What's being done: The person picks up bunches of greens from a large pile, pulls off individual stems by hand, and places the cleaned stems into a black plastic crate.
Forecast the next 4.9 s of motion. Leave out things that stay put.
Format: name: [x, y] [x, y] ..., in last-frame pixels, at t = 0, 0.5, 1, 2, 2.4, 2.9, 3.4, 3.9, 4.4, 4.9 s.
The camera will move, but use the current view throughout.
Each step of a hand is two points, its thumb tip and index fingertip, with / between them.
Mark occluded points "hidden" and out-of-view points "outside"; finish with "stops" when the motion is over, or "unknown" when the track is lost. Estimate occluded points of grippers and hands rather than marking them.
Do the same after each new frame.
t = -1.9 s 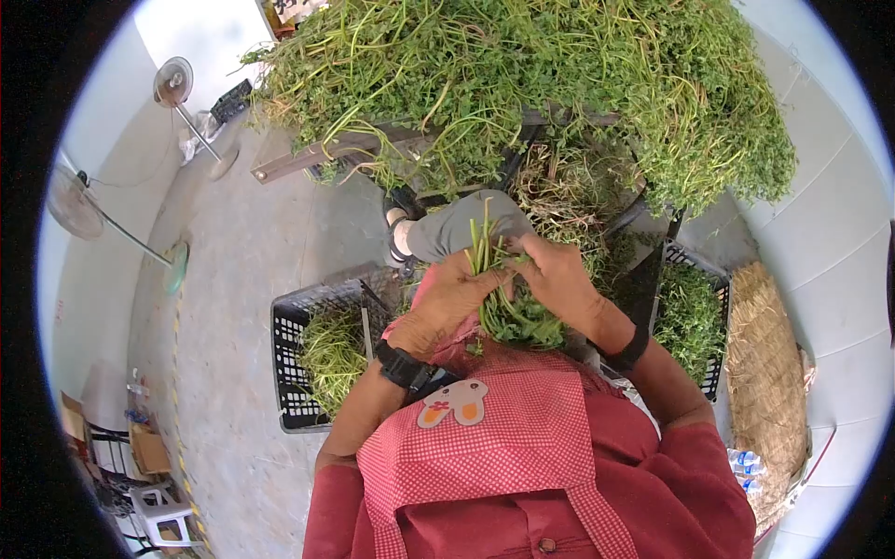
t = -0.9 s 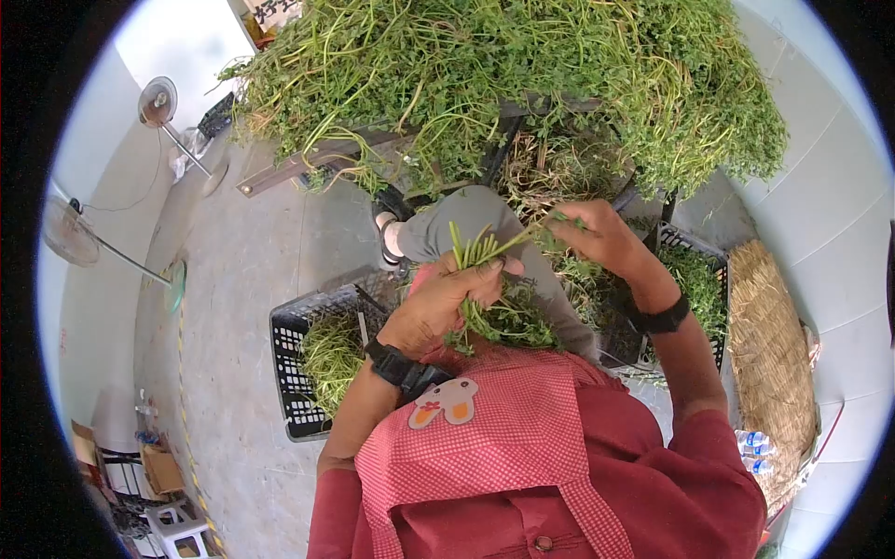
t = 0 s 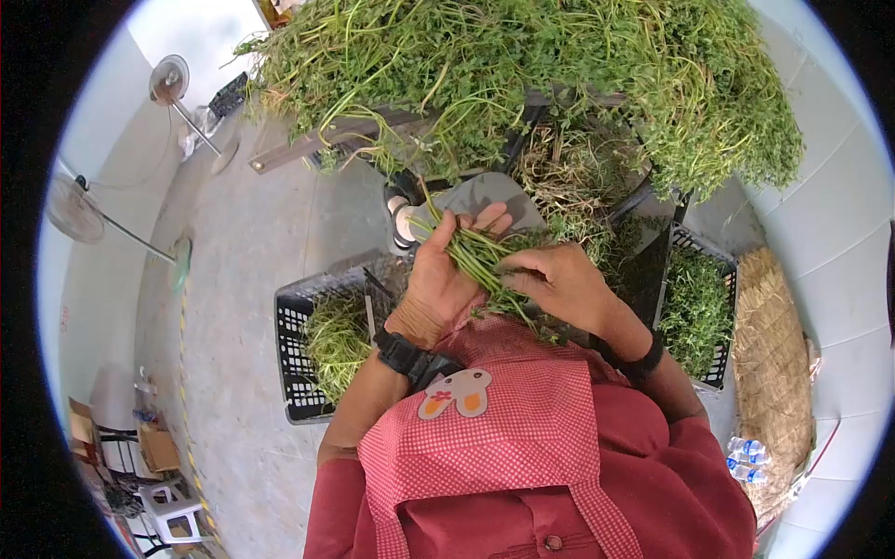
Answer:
bunch of leafy green stems: [492, 271] [482, 268] [502, 275] [521, 282] [520, 281] [510, 275] [513, 275] [501, 265] [493, 267] [505, 271]
left hand: [445, 209]/[470, 225] [469, 225]/[494, 225] [467, 230]/[493, 223] [492, 228]/[508, 238] [479, 228]/[486, 239] [474, 226]/[483, 232] [501, 238]/[503, 241] [471, 221]/[479, 226] [476, 222]/[481, 224] [506, 246]/[510, 225]
right hand: [510, 283]/[506, 270] [500, 268]/[488, 243] [521, 235]/[512, 232] [546, 229]/[534, 245] [614, 214]/[603, 224] [561, 265]/[556, 255] [559, 233]/[566, 232] [569, 254]/[552, 260] [516, 264]/[527, 246] [528, 253]/[531, 256]

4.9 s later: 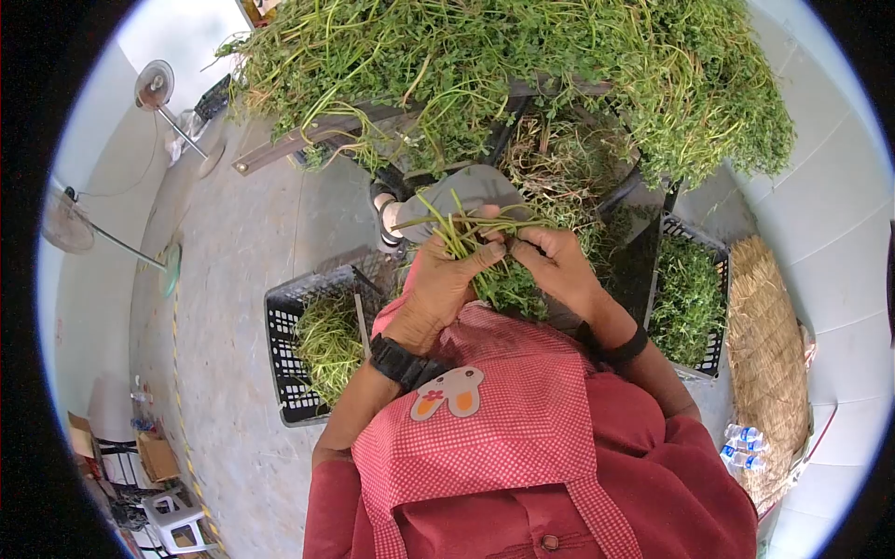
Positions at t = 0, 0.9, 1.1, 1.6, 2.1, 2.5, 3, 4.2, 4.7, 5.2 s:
left hand: [493, 240]/[496, 218] [453, 214]/[472, 218] [449, 213]/[475, 213] [484, 228]/[495, 233] [439, 211]/[465, 222] [437, 218]/[458, 234] [472, 222]/[483, 229] [454, 218]/[467, 241] [450, 217]/[465, 243] [456, 221]/[470, 244]
right hand: [516, 246]/[519, 249] [527, 256]/[507, 259] [513, 252]/[497, 250] [493, 274]/[499, 289] [707, 230]/[721, 213] [551, 228]/[552, 215] [538, 205]/[546, 194] [527, 252]/[528, 251] [553, 228]/[541, 223] [551, 229]/[543, 237]

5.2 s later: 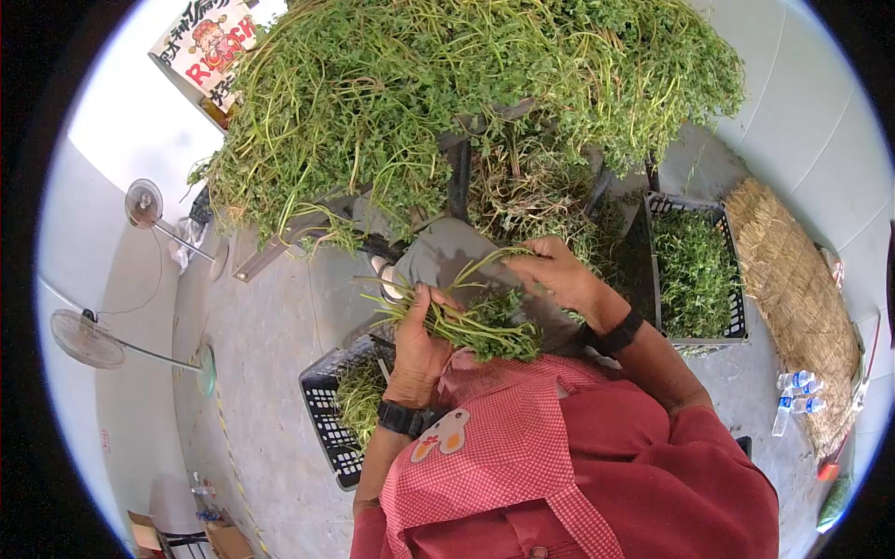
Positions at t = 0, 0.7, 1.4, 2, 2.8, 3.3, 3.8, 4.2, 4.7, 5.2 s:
left hand: [417, 286]/[435, 301] [427, 289]/[445, 306] [433, 288]/[449, 298] [427, 291]/[443, 300] [447, 289]/[467, 301] [424, 294]/[443, 297] [438, 301]/[445, 285] [443, 302]/[446, 277] [436, 291]/[444, 275] [421, 288]/[437, 280]
right hand: [505, 265]/[503, 273] [509, 266]/[516, 251] [517, 258]/[515, 254] [668, 218]/[690, 202] [540, 270]/[550, 271] [684, 214]/[704, 199] [482, 298]/[471, 280] [510, 257]/[508, 259] [471, 329]/[478, 311] [500, 256]/[506, 271]

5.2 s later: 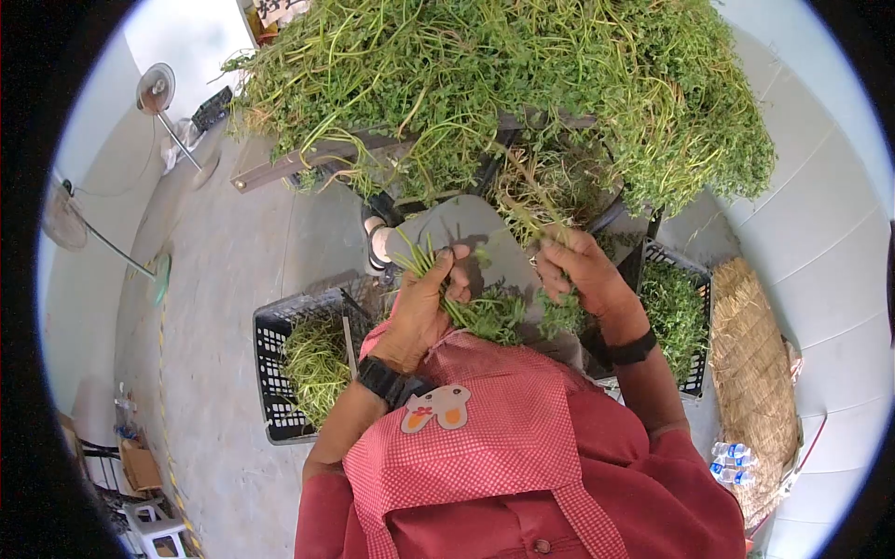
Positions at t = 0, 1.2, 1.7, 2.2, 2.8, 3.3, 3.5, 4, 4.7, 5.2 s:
left hand: [446, 253]/[463, 250] [463, 260]/[474, 257] [468, 261]/[473, 257] [428, 244]/[438, 242] [449, 244]/[461, 242] [453, 245]/[465, 250] [441, 245]/[455, 247] [450, 251]/[463, 250] [455, 248]/[471, 253] [434, 249]/[447, 246]
right hand: [540, 246]/[540, 263] [513, 274]/[511, 233] [490, 275]/[494, 266] [585, 222]/[587, 222] [523, 286]/[519, 271] [561, 236]/[566, 226] [603, 220]/[587, 219] [520, 279]/[511, 250] [510, 258]/[522, 255] [561, 261]/[552, 261]

